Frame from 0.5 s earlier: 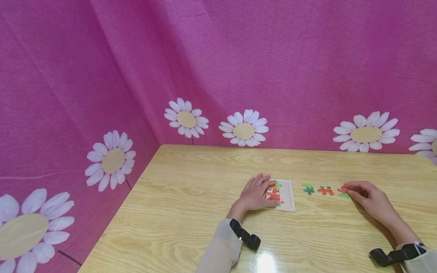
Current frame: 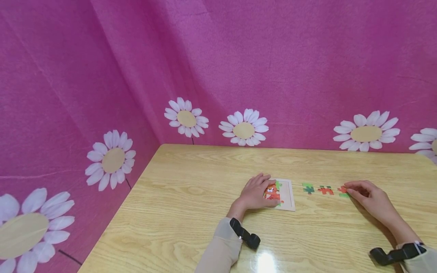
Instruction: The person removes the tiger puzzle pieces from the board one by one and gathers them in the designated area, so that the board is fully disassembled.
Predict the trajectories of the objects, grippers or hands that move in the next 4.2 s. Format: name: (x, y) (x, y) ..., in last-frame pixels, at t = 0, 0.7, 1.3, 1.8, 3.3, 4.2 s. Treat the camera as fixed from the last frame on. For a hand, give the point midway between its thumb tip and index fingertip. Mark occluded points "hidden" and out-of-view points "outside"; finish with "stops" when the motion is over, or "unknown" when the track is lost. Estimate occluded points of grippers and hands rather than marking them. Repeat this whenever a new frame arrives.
right hand: (343, 184) (343, 184) (343, 183) (322, 181) (277, 182) (276, 181)

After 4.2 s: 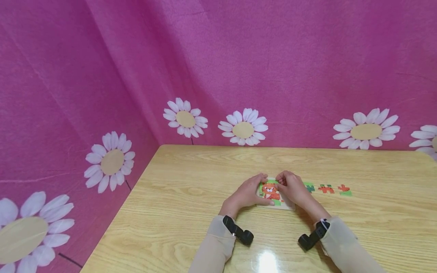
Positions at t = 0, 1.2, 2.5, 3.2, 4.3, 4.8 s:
green puzzle piece with tiger ear: (272, 184) (273, 182) (273, 183) (274, 182) (281, 185) (288, 188)
right hand: (276, 181) (276, 180) (277, 179) (279, 178) (287, 182) (293, 183)

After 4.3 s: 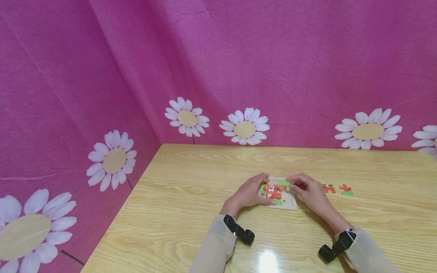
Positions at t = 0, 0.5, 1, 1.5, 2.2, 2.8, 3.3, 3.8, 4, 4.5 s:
green puzzle piece with tiger ear: (283, 185) (289, 188) (298, 190) (305, 194) (311, 197) (312, 197) (312, 198) (312, 198) (312, 199) (316, 199)
right hand: (288, 181) (294, 183) (302, 185) (309, 189) (314, 192) stops

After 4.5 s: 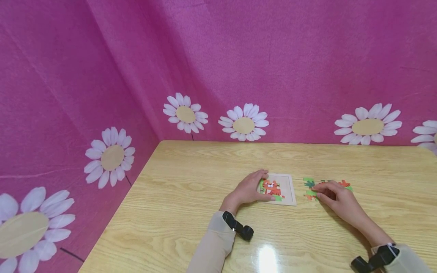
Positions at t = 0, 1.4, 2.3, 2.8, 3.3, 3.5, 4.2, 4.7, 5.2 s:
right hand: (313, 189) (276, 182) (274, 182) (275, 182) (275, 181) (276, 181) (276, 179) (278, 180) (284, 181)

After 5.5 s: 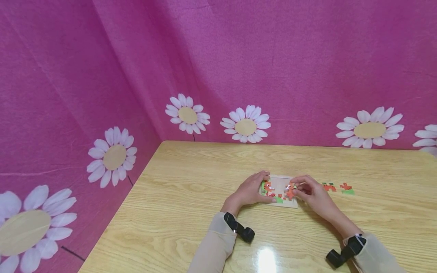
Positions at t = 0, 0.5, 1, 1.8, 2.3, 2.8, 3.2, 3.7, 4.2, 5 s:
orange tiger face puzzle piece: (290, 191) (300, 193) (311, 196) (327, 198) (333, 200) stops
right hand: (291, 184) (300, 186) (310, 188) (327, 189) (333, 191) (334, 190) (333, 190) (332, 192) (331, 192) (303, 191)

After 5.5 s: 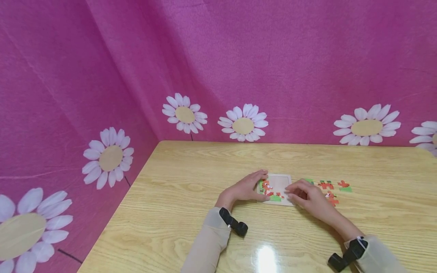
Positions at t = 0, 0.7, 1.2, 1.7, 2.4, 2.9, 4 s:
green-edged puzzle piece with orange tabs: (275, 197) (275, 197) (274, 197) (275, 196) (276, 195) (281, 195) (307, 196)
right hand: (286, 191) (279, 193) (279, 193) (280, 192) (281, 190) (285, 189) (310, 190)

